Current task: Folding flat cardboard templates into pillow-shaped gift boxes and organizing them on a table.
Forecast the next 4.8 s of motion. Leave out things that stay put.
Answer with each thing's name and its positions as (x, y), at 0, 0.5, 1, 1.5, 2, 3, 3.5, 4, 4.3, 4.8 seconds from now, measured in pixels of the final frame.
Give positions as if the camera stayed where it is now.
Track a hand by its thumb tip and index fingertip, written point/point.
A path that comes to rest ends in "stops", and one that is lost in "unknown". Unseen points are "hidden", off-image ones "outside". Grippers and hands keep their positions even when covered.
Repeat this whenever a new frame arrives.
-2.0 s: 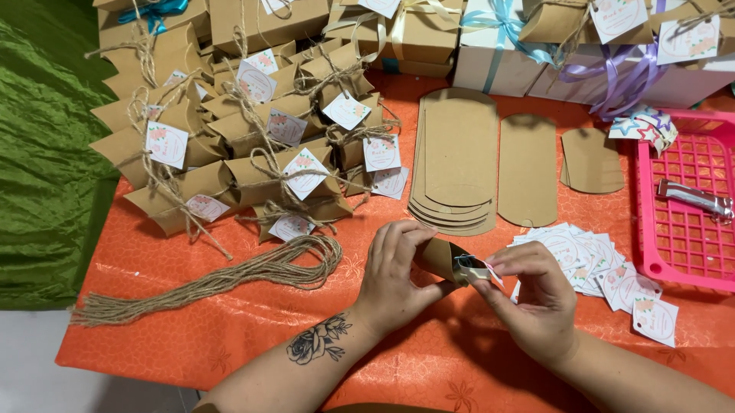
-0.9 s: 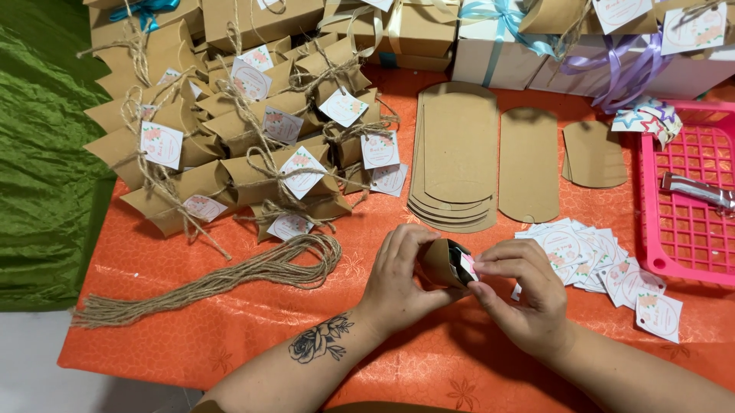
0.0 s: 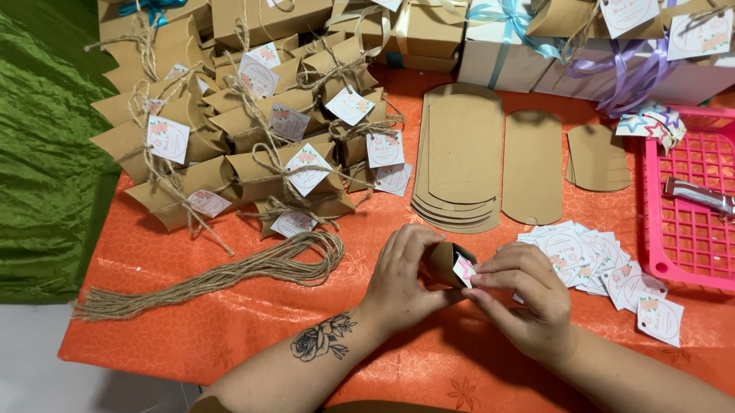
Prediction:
small white and pink packet: (464, 270) (458, 267) (456, 269) (453, 269) (453, 267) (453, 265) (453, 265) (451, 266) (446, 260) (450, 260)
right hand: (468, 291)/(478, 281) (464, 284)/(470, 274) (454, 288)/(466, 277) (452, 286)/(458, 270) (453, 287)/(459, 273) (671, 137)/(667, 126) unknown

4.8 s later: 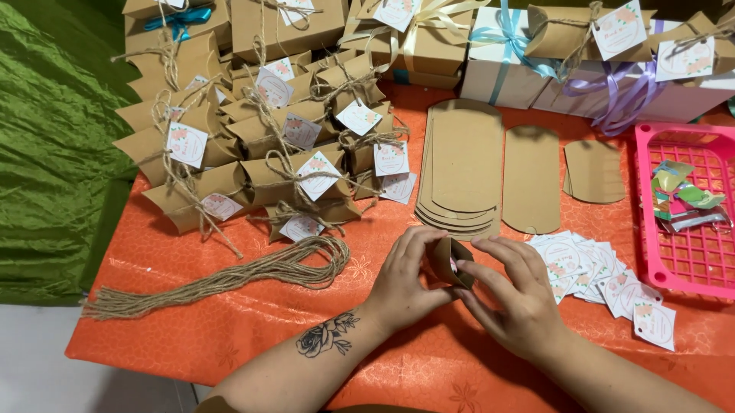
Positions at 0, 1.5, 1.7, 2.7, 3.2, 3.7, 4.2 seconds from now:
small kraft pillow box: (451, 262) (460, 273) (459, 278) (460, 285) stops
small white and pink packet: (454, 265) (463, 279) hidden hidden hidden hidden hidden
left hand: (464, 290)/(445, 235) (460, 284)/(454, 264) (461, 285)/(455, 271) (460, 287)/(452, 279) stops
right hand: (463, 284)/(462, 264) (480, 285)/(481, 278) (476, 292)/(479, 286) (473, 295)/(473, 286) (475, 295)/(473, 285) (475, 284)/(468, 270) (682, 186)/(684, 150)

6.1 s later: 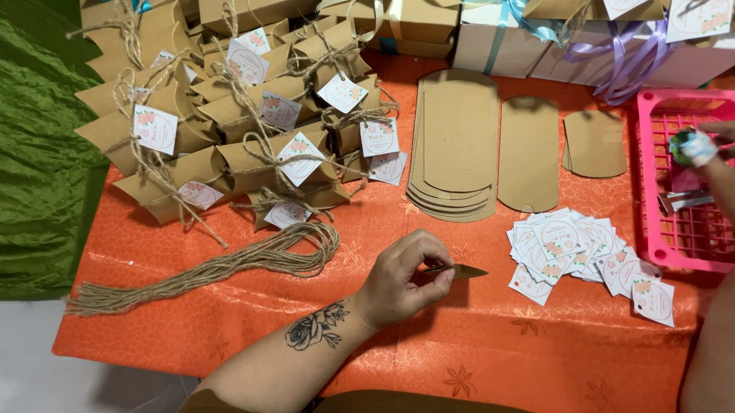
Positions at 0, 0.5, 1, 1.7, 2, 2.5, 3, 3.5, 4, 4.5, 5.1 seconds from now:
star-patterned white paper: (697, 148) (681, 158) (665, 168) stops
green multicolored wrapper: (683, 149) (693, 140) (702, 131) (700, 127) (704, 124) hidden hidden hidden hidden hidden hidden

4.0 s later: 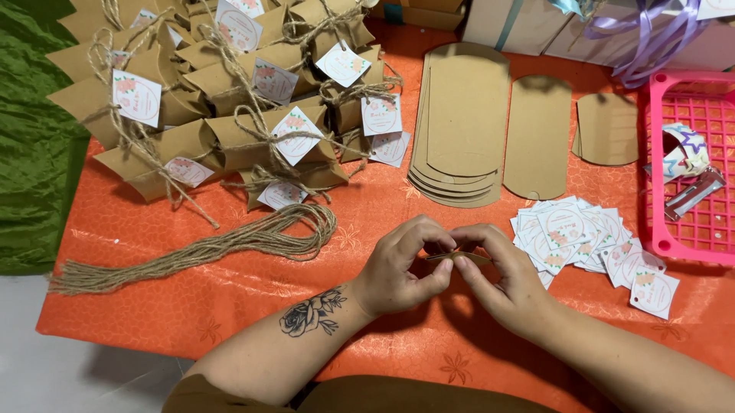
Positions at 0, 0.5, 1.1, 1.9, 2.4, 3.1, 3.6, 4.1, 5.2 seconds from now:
small kraft pillow box: (457, 257) (454, 257) (456, 260) (459, 262) (458, 262) (458, 259) (458, 260) (460, 261) (467, 236)
left hand: (453, 258)/(455, 243) (447, 258)/(453, 240) (443, 259)/(452, 240) (445, 262)/(456, 242) (448, 260)/(461, 240) (442, 258)/(455, 236) (447, 259)/(455, 235) (448, 255)/(457, 236) (452, 239)/(454, 222)
right hand: (457, 256)/(447, 236) (456, 256)/(449, 252) (455, 256)/(452, 254) (456, 260)/(454, 257) (475, 257)/(457, 253) (471, 256)/(457, 247) (471, 256)/(455, 248) (472, 257)/(454, 247) (471, 247)/(479, 220)

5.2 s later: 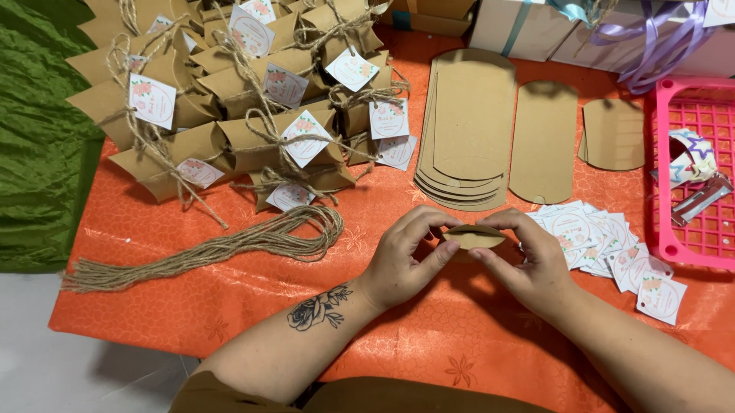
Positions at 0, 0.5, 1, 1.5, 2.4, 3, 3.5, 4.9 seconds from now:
small kraft pillow box: (473, 237) (471, 239) (470, 239) (471, 242) (469, 242) (469, 241) (467, 242) (464, 251)
left hand: (459, 241)/(461, 223) (464, 244)/(466, 220) (463, 243)/(466, 222) (464, 243)/(467, 227) (464, 244)/(468, 231) (460, 246)/(457, 236) (462, 247)/(456, 240) (455, 252)/(453, 221)
right hand: (477, 249)/(485, 223) (470, 250)/(476, 225) (472, 250)/(478, 229) (470, 251)/(475, 231) (466, 252)/(471, 237) (469, 251)/(477, 236) stops

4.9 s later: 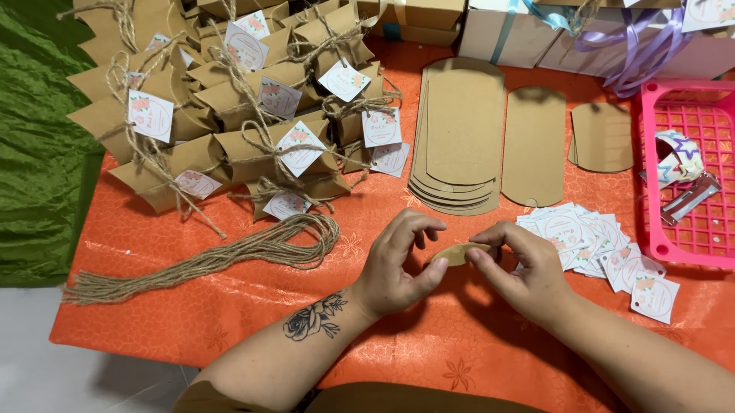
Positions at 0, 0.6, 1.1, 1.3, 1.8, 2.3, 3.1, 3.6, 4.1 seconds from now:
small kraft pillow box: (457, 255) (456, 260) (456, 258) (463, 245) (457, 253) (455, 251) (463, 272) (469, 252) (474, 212)
left hand: (448, 256)/(446, 225) (440, 261)/(445, 240) (439, 258)/(446, 241) (439, 240)/(441, 232) (443, 234)/(445, 221) (445, 238)/(447, 218) (464, 265)/(460, 223) (474, 279)/(465, 216) (443, 231)/(437, 199)
right hand: (473, 249)/(474, 242) (476, 251)/(474, 257) (476, 250)/(478, 256) (471, 251)/(479, 231) (467, 248)/(470, 240) (462, 271)/(466, 262) (464, 253)/(454, 238) (492, 229)/(483, 216) (509, 204)/(505, 182)

